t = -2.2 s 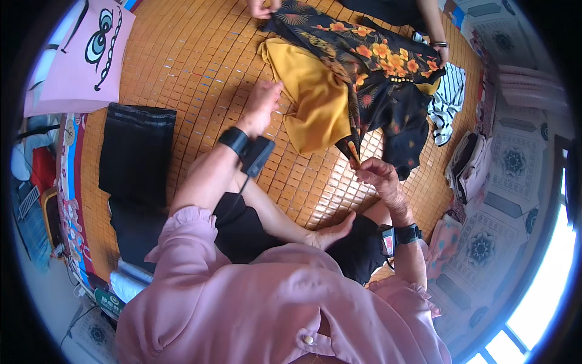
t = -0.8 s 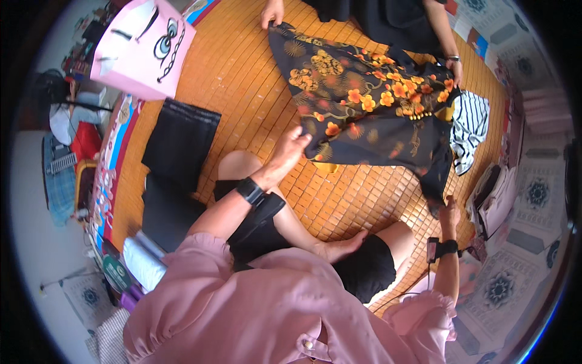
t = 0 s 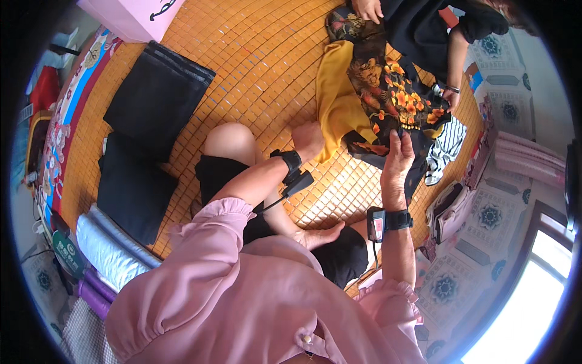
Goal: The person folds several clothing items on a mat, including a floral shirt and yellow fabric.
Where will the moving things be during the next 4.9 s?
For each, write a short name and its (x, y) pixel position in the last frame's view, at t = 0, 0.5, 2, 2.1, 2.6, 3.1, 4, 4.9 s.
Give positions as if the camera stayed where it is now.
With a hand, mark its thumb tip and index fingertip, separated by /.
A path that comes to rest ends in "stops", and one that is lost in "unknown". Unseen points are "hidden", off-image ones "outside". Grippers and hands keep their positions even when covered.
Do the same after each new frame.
black floral dress with yellow lining: (382, 100) (384, 102) (382, 106) (377, 101) (377, 99) (374, 90) (353, 89) (346, 96)
left hand: (323, 134)/(314, 127) (396, 131)/(392, 129) (346, 101)/(341, 107) (328, 89)/(324, 95) (322, 87)/(322, 89) (316, 76)/(326, 73) (305, 109)/(295, 110) (283, 32)/(276, 42)
right hand: (394, 134)/(392, 132) (382, 132)/(382, 126) (411, 138)/(402, 128) (413, 136)/(403, 124) (393, 148)/(386, 143) (396, 141)/(393, 142) (382, 200)/(390, 200) (388, 218)/(387, 217)

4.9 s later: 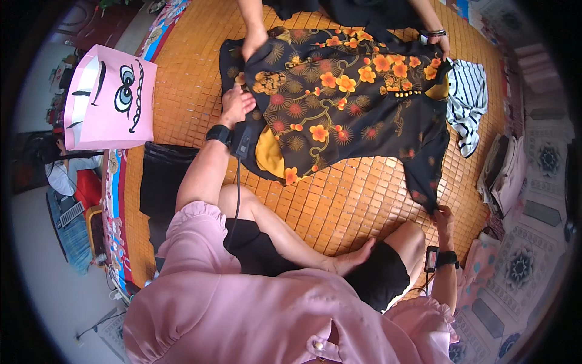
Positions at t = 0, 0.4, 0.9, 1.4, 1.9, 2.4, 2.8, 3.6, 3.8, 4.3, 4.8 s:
left hand: (238, 81)/(243, 90) (282, 147)/(279, 156) (277, 154)/(273, 155) (253, 139)/(252, 139) (307, 194)/(307, 192) (316, 256)/(308, 241) (315, 246)/(309, 235) (277, 215)/(268, 214) (301, 229)/(290, 222) (303, 241)/(302, 235) (243, 189)/(232, 184)
right hand: (436, 210)/(436, 208) (428, 244)/(422, 240) (418, 274)/(410, 267) (380, 308)/(393, 298) (387, 300)/(392, 292) (382, 297)/(375, 292) (374, 303)/(378, 298) (377, 296)/(379, 290) stops

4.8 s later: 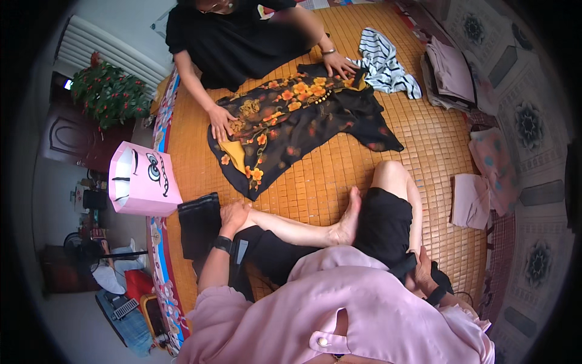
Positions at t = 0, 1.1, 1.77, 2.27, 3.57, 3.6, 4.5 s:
left hand: (250, 205)/(243, 207) (240, 202)/(240, 203) (141, 351)/(146, 339) (149, 363)/(149, 349) (243, 204)/(242, 204) (242, 204)/(241, 204) (276, 187)/(269, 173)
right hand: (415, 251)/(416, 249) (421, 243)/(427, 236) unknown

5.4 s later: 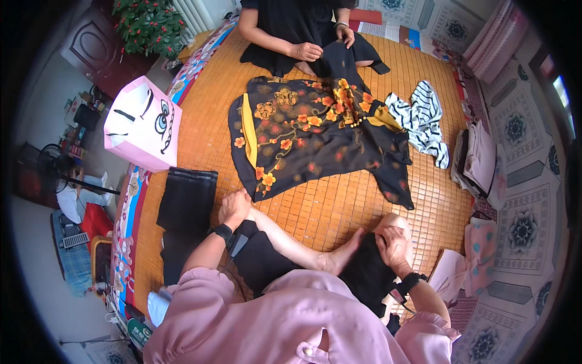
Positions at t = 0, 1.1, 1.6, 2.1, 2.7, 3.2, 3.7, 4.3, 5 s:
black floral dress with yellow lining: (316, 135) (316, 135) (316, 135) (326, 131) (336, 135) (326, 140) (323, 133) (322, 137) (311, 135)
left hand: (246, 195)/(245, 196) (247, 193)/(244, 194) (249, 194)/(247, 194) (254, 201)/(247, 192) (264, 188)/(263, 189) (265, 188)/(263, 188) (283, 172)/(280, 175) (296, 185)/(292, 171) (275, 161)/(275, 162)
right hand: (379, 237)/(379, 234) (382, 236)/(382, 234) (381, 237)/(381, 233) (405, 199)/(413, 199) (433, 212)/(435, 212) (408, 219)/(412, 209) (384, 231)/(386, 228) (379, 223)/(380, 218) (392, 233)/(393, 228)

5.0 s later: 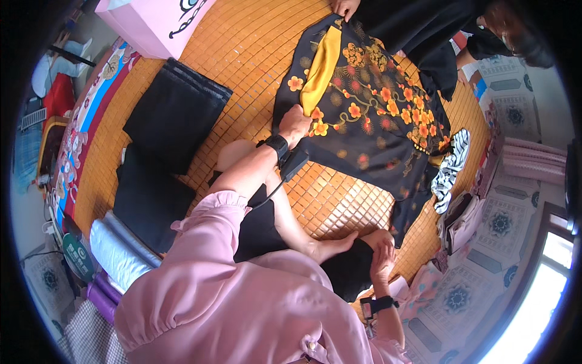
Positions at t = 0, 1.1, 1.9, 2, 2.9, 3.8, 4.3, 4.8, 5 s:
left hand: (307, 116)/(304, 115) (296, 109)/(295, 110) (296, 128)/(290, 127) (290, 123)/(284, 122) (252, 130)/(248, 128) (256, 132)/(252, 131) stops
right hand: (377, 248)/(380, 244) (377, 245)/(380, 241) (377, 244)/(379, 240) (375, 243)/(378, 239) (377, 243)/(380, 240) outside (332, 350)/(316, 341) (328, 344)/(318, 339) (329, 341)/(315, 332)

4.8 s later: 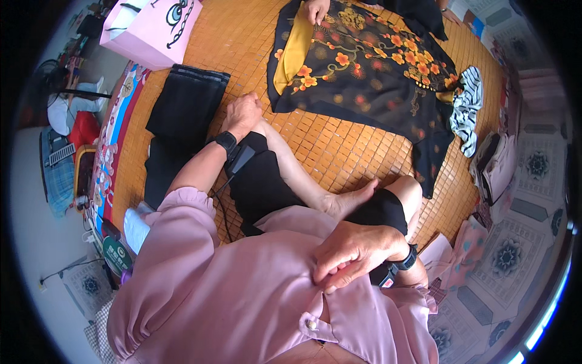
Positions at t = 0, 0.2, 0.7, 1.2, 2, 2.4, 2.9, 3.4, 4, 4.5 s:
left hand: (258, 101)/(254, 102) (259, 101)/(256, 102) (260, 100)/(257, 101) (260, 101)/(257, 102) (257, 101)/(255, 102) (256, 101)/(254, 101) (262, 118)/(258, 117) (307, 205)/(313, 184) (311, 202)/(316, 185) (254, 110)/(250, 106)
right hand: (334, 291)/(320, 283) (333, 285)/(314, 273) (335, 271)/(318, 259) (340, 242)/(331, 228) (372, 231)/(375, 221) (372, 231)/(376, 220) (369, 229)/(374, 222) (368, 229)/(373, 222) (373, 228)/(376, 223) (380, 229)/(388, 219)

